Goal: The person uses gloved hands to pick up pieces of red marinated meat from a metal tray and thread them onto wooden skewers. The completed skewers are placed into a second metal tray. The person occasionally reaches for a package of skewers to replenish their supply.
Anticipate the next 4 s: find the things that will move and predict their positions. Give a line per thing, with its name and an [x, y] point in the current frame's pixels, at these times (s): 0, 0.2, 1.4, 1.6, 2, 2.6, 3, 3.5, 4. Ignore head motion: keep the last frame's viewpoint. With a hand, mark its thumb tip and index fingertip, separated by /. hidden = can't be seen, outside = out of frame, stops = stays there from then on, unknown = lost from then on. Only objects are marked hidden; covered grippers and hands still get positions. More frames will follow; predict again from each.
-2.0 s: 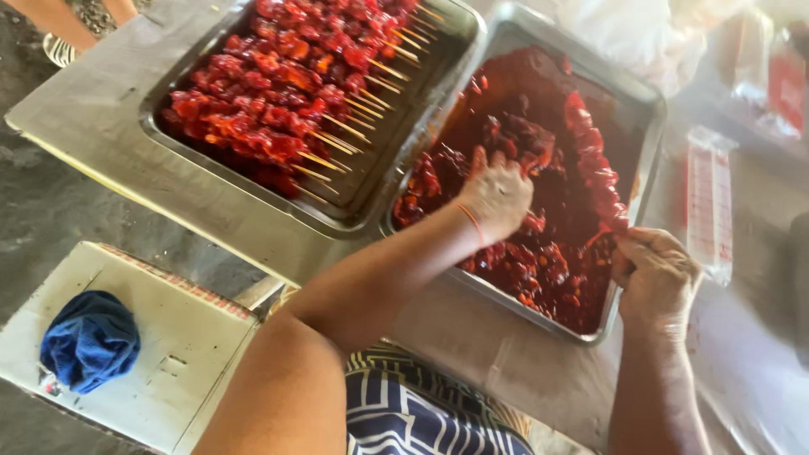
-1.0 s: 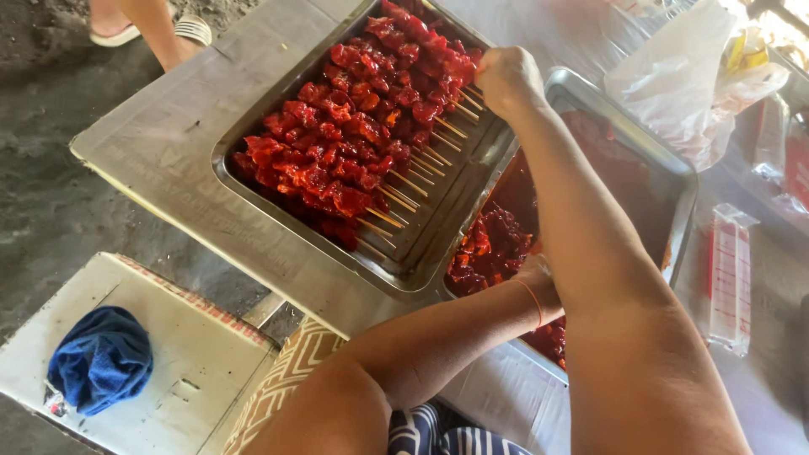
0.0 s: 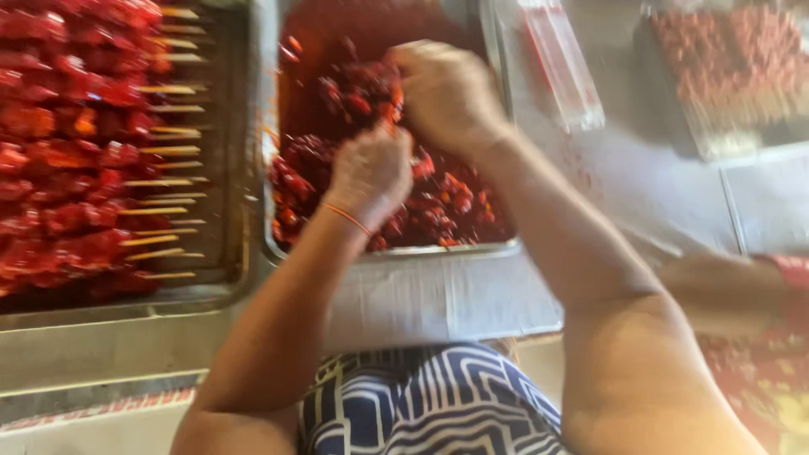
empty clear skewer wrapper: [559, 63] [567, 57] [661, 11] [616, 64] [626, 52] stops
left hand: [401, 151]/[395, 152] [397, 146]/[391, 136] [402, 159]/[386, 134] [400, 162]/[387, 136] [404, 158]/[401, 126] [411, 139]/[403, 112] [409, 136]/[405, 114] [417, 138]/[405, 110] [409, 110]/[400, 80]
right hand: [411, 80]/[402, 58] [559, 86]/[562, 72] [636, 67]/[663, 49] [613, 67]/[628, 47] [560, 40]/[563, 18] outside outside outside outside

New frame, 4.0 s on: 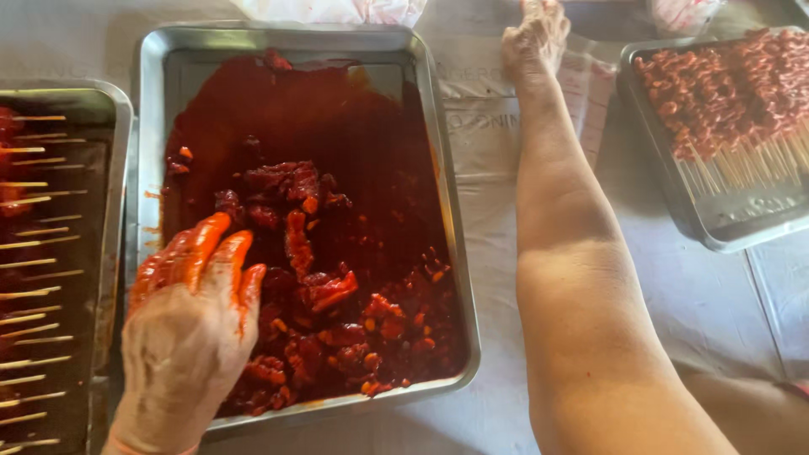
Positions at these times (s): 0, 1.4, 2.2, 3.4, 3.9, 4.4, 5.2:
empty clear skewer wrapper: [592, 101] [592, 101] [592, 101] [565, 147] [564, 155] [563, 165] [563, 165]
red-labeled pack of bamboo skewers: outside outside outside outside outside [493, 184] [526, 325]
left hand: [253, 272]/[236, 239] [255, 290]/[236, 254] [265, 284]/[250, 248] [263, 301]/[244, 261] [263, 301]/[247, 259] [260, 308]/[242, 266] [233, 311]/[213, 278]
right hand: [515, 31]/[524, 2] outside [519, 3]/[540, 1] [573, 190]/[577, 185] [555, 86]/[553, 71] [485, 143]/[535, 68] [553, 286]/[534, 279]

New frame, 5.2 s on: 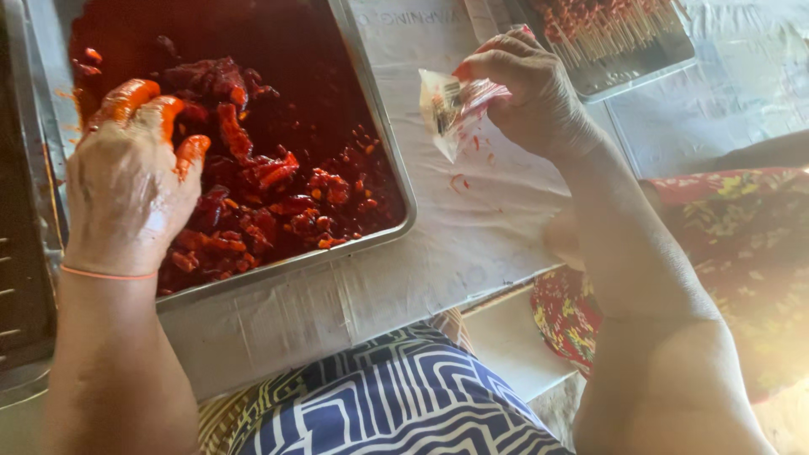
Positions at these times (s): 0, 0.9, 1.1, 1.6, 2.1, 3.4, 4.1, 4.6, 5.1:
red-labeled pack of bamboo skewers: [461, 104] [454, 136] [453, 130] [463, 66] [433, 114] [510, 87] [506, 157] [558, 114] [429, 61]
left hand: [200, 141]/[174, 106] [197, 154]/[181, 129] [204, 150]/[172, 130] [212, 143]/[180, 113] [208, 138]/[183, 108] [223, 146]/[195, 122] [236, 153]/[202, 139] [229, 144]/[201, 132] [227, 141]/[199, 114]
right hand: [485, 91]/[466, 75] [434, 103]/[456, 91] [433, 114]/[446, 89] [457, 96]/[467, 40] [480, 93]/[476, 75] [530, 43]/[537, 31] [458, 196]/[467, 175] [530, 113]/[538, 124] [495, 4]/[499, 2]

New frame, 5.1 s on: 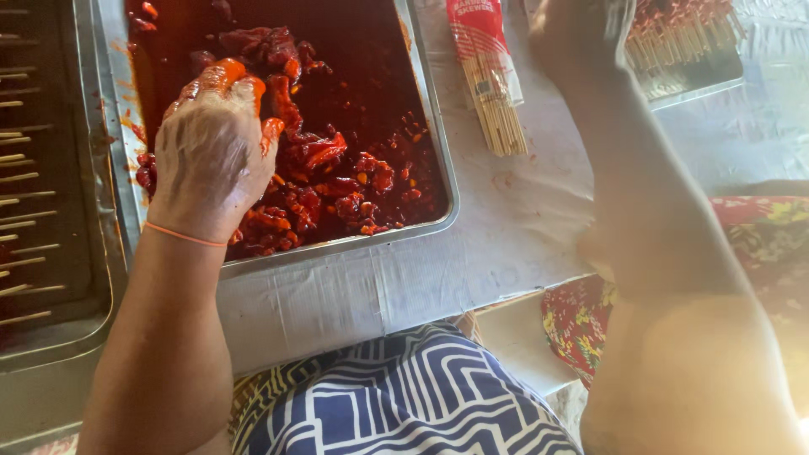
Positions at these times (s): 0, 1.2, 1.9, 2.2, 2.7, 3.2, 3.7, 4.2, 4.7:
single bamboo skewer: hidden [509, 115] [521, 141] [475, 116] [322, 35] [282, 115] [284, 124] [284, 126] [273, 131]
red marinated meat piece: hidden hidden [284, 100] [241, 80] [124, 20] [80, 35] [117, 40] [137, 48] [157, 61]
left hand: [274, 126]/[249, 96] [236, 113]/[224, 103] [305, 138]/[296, 144] [221, 88]/[242, 92] [148, 43]/[148, 25] [99, 30]/[103, 23] [138, 46]/[139, 38] [147, 47]/[159, 41] [172, 64]/[187, 46]
right hand: [550, 10]/[553, 8] [513, 112]/[514, 114] [534, 167]/[539, 171] [633, 232]/[618, 219] [412, 123]/[400, 112] [371, 148]/[364, 144] [369, 153]/[359, 150] [355, 159]/[348, 157] [344, 179]/[334, 174]

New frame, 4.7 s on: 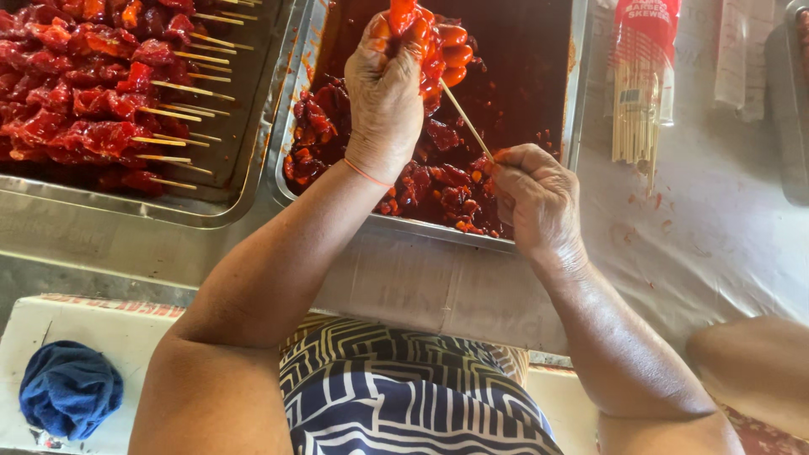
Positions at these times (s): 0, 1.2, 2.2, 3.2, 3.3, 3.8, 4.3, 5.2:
single bamboo skewer: [458, 107] [455, 117] [476, 93] [596, 98] [596, 98] [587, 96] [558, 63] [456, 83]
red marinated meat piece: [406, 20] [420, 46] [481, 87] [602, 108] [601, 108] [593, 109] [569, 106] [512, 146]
red marinated meat piece: hidden hidden hidden hidden hidden [491, 145] [396, 32] outside
left hand: [417, 25]/[432, 15] [399, 8]/[426, 11] [478, 64]/[497, 78] [493, 179]/[498, 176] [494, 171]/[493, 169] [484, 175]/[494, 172] [422, 36]/[421, 28] outside
right hand: [500, 170]/[492, 163] [491, 175]/[483, 170] [510, 162]/[504, 160] [616, 129]/[613, 124] [615, 129]/[611, 125] [606, 130]/[606, 128] [591, 141]/[586, 130] [544, 165]/[533, 163]

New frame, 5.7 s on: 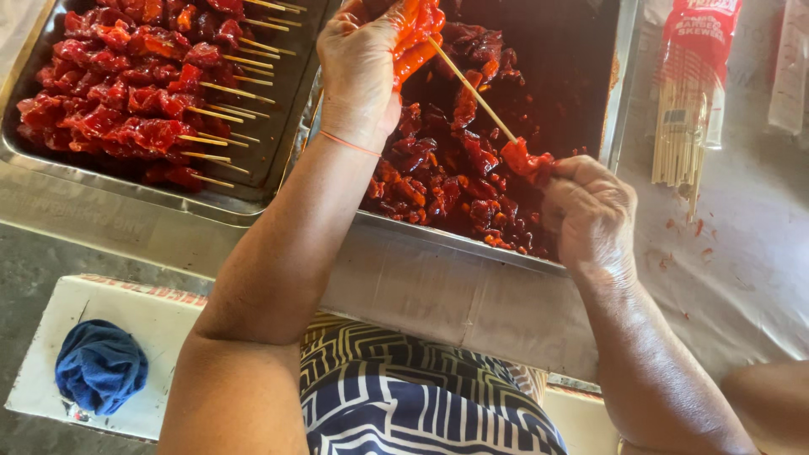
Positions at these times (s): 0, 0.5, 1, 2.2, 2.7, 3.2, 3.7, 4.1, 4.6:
single bamboo skewer: [477, 94] [477, 90] [452, 113] [493, 124] [520, 96] [591, 92] [584, 73] [583, 73] [547, 75]
red marinated meat piece: [526, 162] [517, 166] [489, 183] [504, 170] [541, 145] [605, 128] [603, 132] [601, 130] [577, 145]
red marinated meat piece: [417, 15] [423, 20] [413, 42] [492, 89] [528, 110] [591, 99] [592, 94] [589, 91] [565, 109]
red marinated meat piece: hidden hidden hidden hidden hidden hidden hidden [460, 107] [448, 52]
left hand: [404, 8]/outside outside/[423, 3] [389, 10]/[436, 18] [492, 67]/[510, 76] [528, 102]/[529, 107] [462, 152]/[472, 150] [429, 75]/[437, 54] [458, 144]/[461, 144] [447, 59]/[455, 47]
right hand: [558, 183]/[547, 175] [543, 184]/[536, 178] [515, 205]/[507, 202] [524, 193]/[521, 187] [563, 164]/[556, 161] [614, 145]/[616, 143] [619, 151]/[619, 143] [617, 153]/[615, 146] [599, 171]/[598, 162]

